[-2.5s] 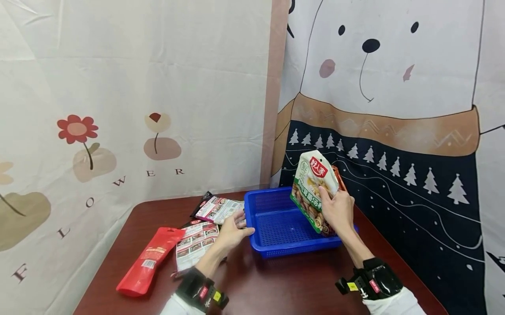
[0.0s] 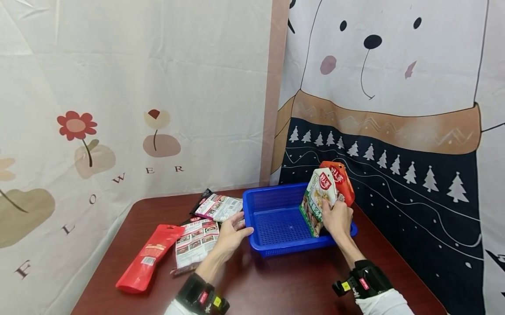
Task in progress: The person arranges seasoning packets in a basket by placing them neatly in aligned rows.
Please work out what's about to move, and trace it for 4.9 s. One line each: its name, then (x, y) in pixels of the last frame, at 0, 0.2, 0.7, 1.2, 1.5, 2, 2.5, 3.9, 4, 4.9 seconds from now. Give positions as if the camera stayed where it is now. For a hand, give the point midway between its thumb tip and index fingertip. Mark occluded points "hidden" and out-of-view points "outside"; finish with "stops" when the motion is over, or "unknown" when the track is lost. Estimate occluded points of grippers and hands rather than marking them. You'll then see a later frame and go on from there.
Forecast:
orange seasoning packet: (339, 187) (341, 187) (347, 188) stops
left hand: (250, 221) (250, 221) (250, 221) (250, 222) (250, 221) (250, 221) (250, 221) (229, 213) (226, 215) (179, 233)
right hand: (330, 204) (330, 202) (334, 202) (336, 203) (340, 199) (348, 190) (348, 188) (307, 206) (305, 206) (250, 221)

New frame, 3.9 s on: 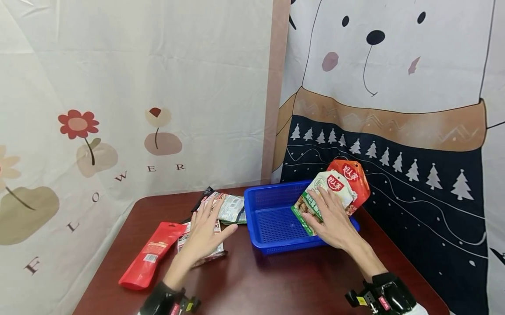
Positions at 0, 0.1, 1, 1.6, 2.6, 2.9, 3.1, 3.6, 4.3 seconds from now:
black and red fish seasoning packet: (200, 243) (200, 243) (200, 243) (200, 243) (198, 241) (199, 240) (199, 240) (199, 247) (189, 237)
left hand: (230, 212) (227, 213) (180, 231) (172, 234) (187, 248) (188, 250) (186, 250) (187, 254) (171, 242)
right hand: (308, 204) (307, 204) (252, 220) (216, 229) (212, 237) (213, 239) (216, 237) (215, 247) (208, 234)

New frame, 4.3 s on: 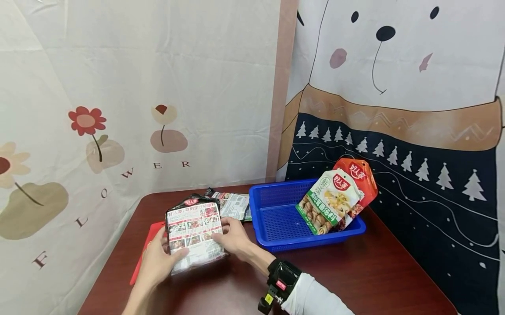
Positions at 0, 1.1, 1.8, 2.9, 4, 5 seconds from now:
black and red fish seasoning packet: (195, 234) (242, 213) (246, 208) (255, 193) (245, 193) (251, 199)
left hand: (176, 239) (222, 215) (228, 211) (257, 195) (246, 194) (240, 185)
right hand: (213, 232) (261, 217) (263, 214) (264, 211) (248, 218) (279, 191)

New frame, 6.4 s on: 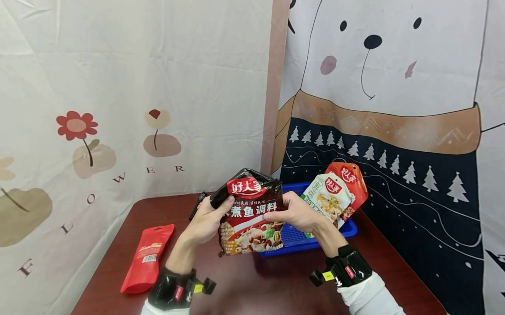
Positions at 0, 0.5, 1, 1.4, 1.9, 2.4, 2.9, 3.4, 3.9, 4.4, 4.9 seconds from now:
black and red fish seasoning packet: (250, 213) (250, 216) (251, 216) (262, 205) (285, 188) (301, 191) (298, 196) (298, 205) (300, 206) (306, 207) (311, 208)
left hand: (240, 194) (240, 198) (240, 197) (229, 188) (233, 199) (246, 217) (250, 220) stops
right hand: (263, 214) (261, 214) (262, 215) (273, 201) (295, 187) (308, 194) (310, 203) (307, 209) (310, 211) (321, 210) (332, 210)

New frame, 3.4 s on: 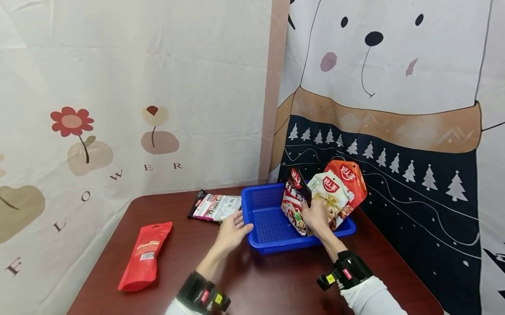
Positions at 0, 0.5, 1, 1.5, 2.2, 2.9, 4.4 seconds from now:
black and red fish seasoning packet: (297, 203) (299, 205) (304, 205) (309, 206) stops
left hand: (249, 219) (249, 218) (248, 219) (249, 218) (248, 219) (246, 215) (204, 229)
right hand: (306, 208) (309, 209) (320, 208) (331, 208) (335, 207) (329, 194) (261, 219)

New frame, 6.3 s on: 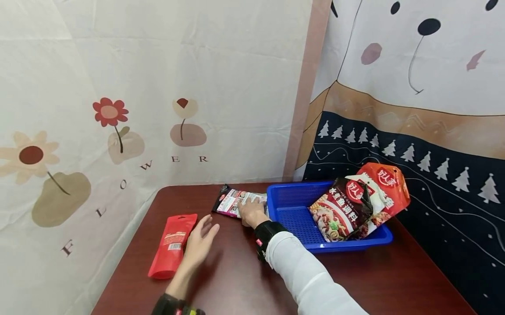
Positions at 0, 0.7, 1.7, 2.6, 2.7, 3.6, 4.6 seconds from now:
purple and black seasoning packet: (239, 203) (235, 211) (231, 215) (231, 211) (236, 213) (258, 203) (258, 196)
left hand: (214, 222) (224, 219) (223, 217) (219, 206) (224, 206) (240, 190) (264, 194)
right hand: (242, 212) (239, 223) (234, 228) (252, 213) (259, 219) (272, 229) (276, 224)

